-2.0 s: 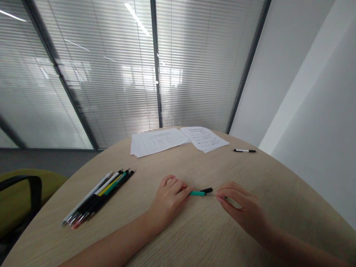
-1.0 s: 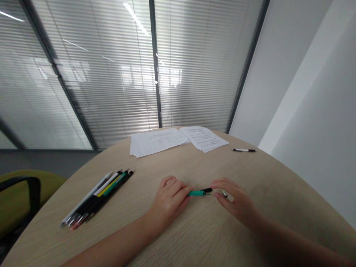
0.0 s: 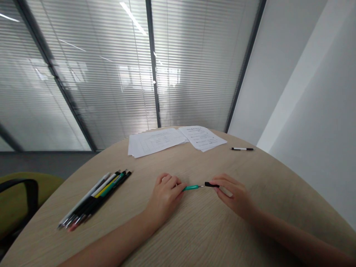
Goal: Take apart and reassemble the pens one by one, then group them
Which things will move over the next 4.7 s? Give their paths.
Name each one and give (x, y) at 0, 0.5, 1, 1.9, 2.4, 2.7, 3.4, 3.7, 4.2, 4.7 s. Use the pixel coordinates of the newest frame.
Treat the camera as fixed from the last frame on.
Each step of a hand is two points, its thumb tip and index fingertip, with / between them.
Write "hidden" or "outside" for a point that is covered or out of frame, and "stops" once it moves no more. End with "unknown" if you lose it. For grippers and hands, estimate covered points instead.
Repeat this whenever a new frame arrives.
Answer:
green retractable pen: (189, 188) (191, 193) (191, 198) (189, 189) (188, 189) (189, 190) (190, 191) (192, 195) stops
black rubber pen grip: (211, 185) (206, 192) (203, 197) (194, 188) (193, 188) (194, 189) (195, 191) (197, 194) stops
silver cone pen tip: (223, 194) (223, 194) (223, 194) (223, 194) (221, 190) (219, 190) (213, 189) (210, 193) stops
left hand: (183, 188)/(187, 188) (186, 192)/(190, 190) (188, 196)/(191, 196) (185, 191)/(188, 191) (186, 191)/(188, 189) (186, 192)/(189, 191) (186, 193)/(190, 192) (187, 196)/(191, 195) stops
right hand: (218, 188)/(209, 185) (214, 196)/(205, 193) (212, 202)/(203, 198) (221, 181)/(218, 184) (222, 191)/(217, 194) (220, 188)/(219, 190) (214, 192)/(212, 190) (210, 198)/(209, 194) (212, 196)/(210, 195) (213, 196)/(210, 194)

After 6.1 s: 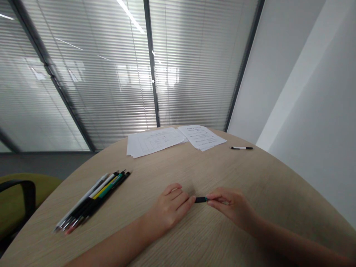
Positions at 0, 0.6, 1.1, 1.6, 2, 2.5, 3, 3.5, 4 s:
green retractable pen: (197, 200) (194, 208) (196, 209) (193, 200) (194, 204) (193, 201) (195, 202) (194, 205) (198, 202)
black rubber pen grip: (200, 200) (208, 208) (209, 209) (202, 199) (204, 204) (202, 200) (204, 202) (204, 206) (203, 202)
silver cone pen tip: (209, 200) (215, 208) (216, 209) (210, 199) (211, 204) (211, 199) (211, 202) (212, 206) (211, 200)
left hand: (189, 204)/(195, 201) (196, 219)/(201, 212) (196, 220)/(202, 213) (190, 206)/(196, 201) (192, 211)/(198, 206) (191, 206)/(196, 202) (192, 208)/(197, 204) (193, 213)/(198, 208) (191, 208)/(196, 204)
right hand: (209, 203)/(206, 203) (207, 196)/(220, 218) (208, 197)/(214, 215) (211, 203)/(209, 202) (211, 199)/(219, 216) (212, 200)/(211, 202) (212, 200)/(208, 199) (210, 206)/(216, 216) (213, 198)/(211, 203)

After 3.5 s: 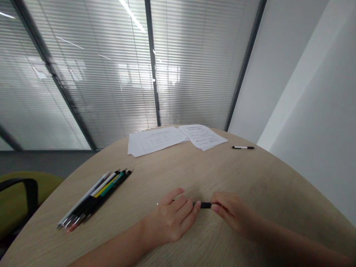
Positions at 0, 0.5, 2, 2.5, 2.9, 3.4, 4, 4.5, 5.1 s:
green retractable pen: (195, 204) (199, 201) (184, 193) (174, 196) (178, 201) (176, 197) (178, 200) (175, 195) (189, 201)
black rubber pen grip: (206, 205) (204, 201) (197, 208) (180, 211) (183, 216) (183, 212) (185, 215) (183, 209) (198, 218)
silver cone pen tip: (213, 205) (212, 200) (206, 218) (186, 222) (189, 229) (189, 224) (190, 227) (189, 220) hidden
left hand: (194, 212)/(199, 207) (192, 207)/(197, 203) (159, 163)/(176, 187) (162, 165)/(168, 186) (171, 169)/(174, 191) (164, 166)/(168, 189) (170, 169)/(168, 190) (163, 167)/(166, 186) (177, 177)/(185, 185)
right hand: (211, 205)/(217, 215) (214, 197)/(212, 202) (210, 221)/(204, 208) (219, 187)/(211, 184) (218, 189)/(209, 186) (217, 191)/(209, 188) (216, 192)/(208, 190) (217, 190)/(209, 188) (200, 230)/(205, 233)

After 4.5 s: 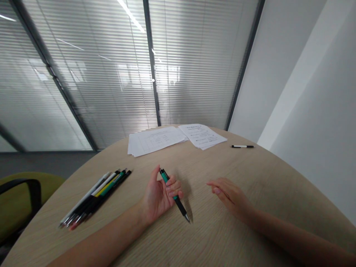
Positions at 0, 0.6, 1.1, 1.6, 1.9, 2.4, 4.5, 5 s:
green retractable pen: (174, 194) (187, 200) (208, 166) (231, 158) (212, 169) (205, 176) (235, 147) (239, 147)
black rubber pen grip: (181, 208) (195, 217) (218, 173) (240, 159) (223, 168) (215, 179) hidden hidden
left hand: (162, 167)/(165, 185) (176, 177)/(183, 185) (175, 172)/(182, 171) (178, 175)/(182, 180) (188, 189)/(186, 172) (182, 182)/(181, 170) unknown
right hand: (216, 189)/(207, 187) (198, 228)/(203, 231) (220, 175)/(222, 178) (243, 159)/(243, 162) (228, 169)/(227, 168) (222, 187)/(218, 184) (234, 148)/(234, 148) (225, 147)/(227, 144)

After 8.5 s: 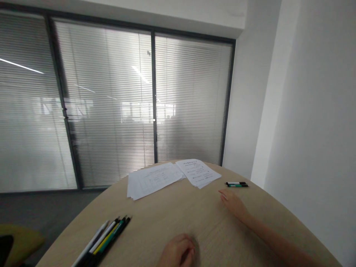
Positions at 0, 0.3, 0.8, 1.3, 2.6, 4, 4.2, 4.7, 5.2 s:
green retractable pen: (110, 237) (110, 237) hidden hidden (193, 233) (191, 227) stops
left hand: (192, 250)/(196, 258) (188, 256)/(187, 230) (139, 212)/(132, 213) (131, 215)/(128, 218) (184, 245)/(186, 242) (181, 232)/(178, 243) (180, 227)/(179, 246) (181, 231)/(180, 228) (180, 227)/(179, 244)
right hand: (222, 196)/(218, 192) (206, 228)/(203, 213) (207, 229)/(203, 216) unknown

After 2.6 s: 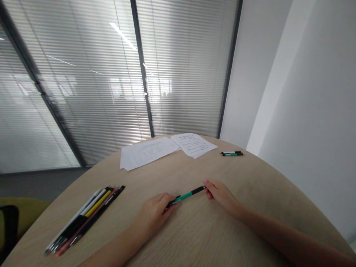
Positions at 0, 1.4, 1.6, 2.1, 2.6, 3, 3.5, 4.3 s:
green retractable pen: (185, 197) (183, 192) (183, 193) (184, 192) (183, 192) (183, 192) (184, 193) (182, 188)
left hand: (174, 206)/(177, 204) (171, 196)/(169, 205) (170, 192)/(170, 208) (171, 195)/(171, 193) (170, 192)/(169, 206) (169, 191)/(166, 207) (171, 196)/(168, 209) (168, 187)/(165, 200)

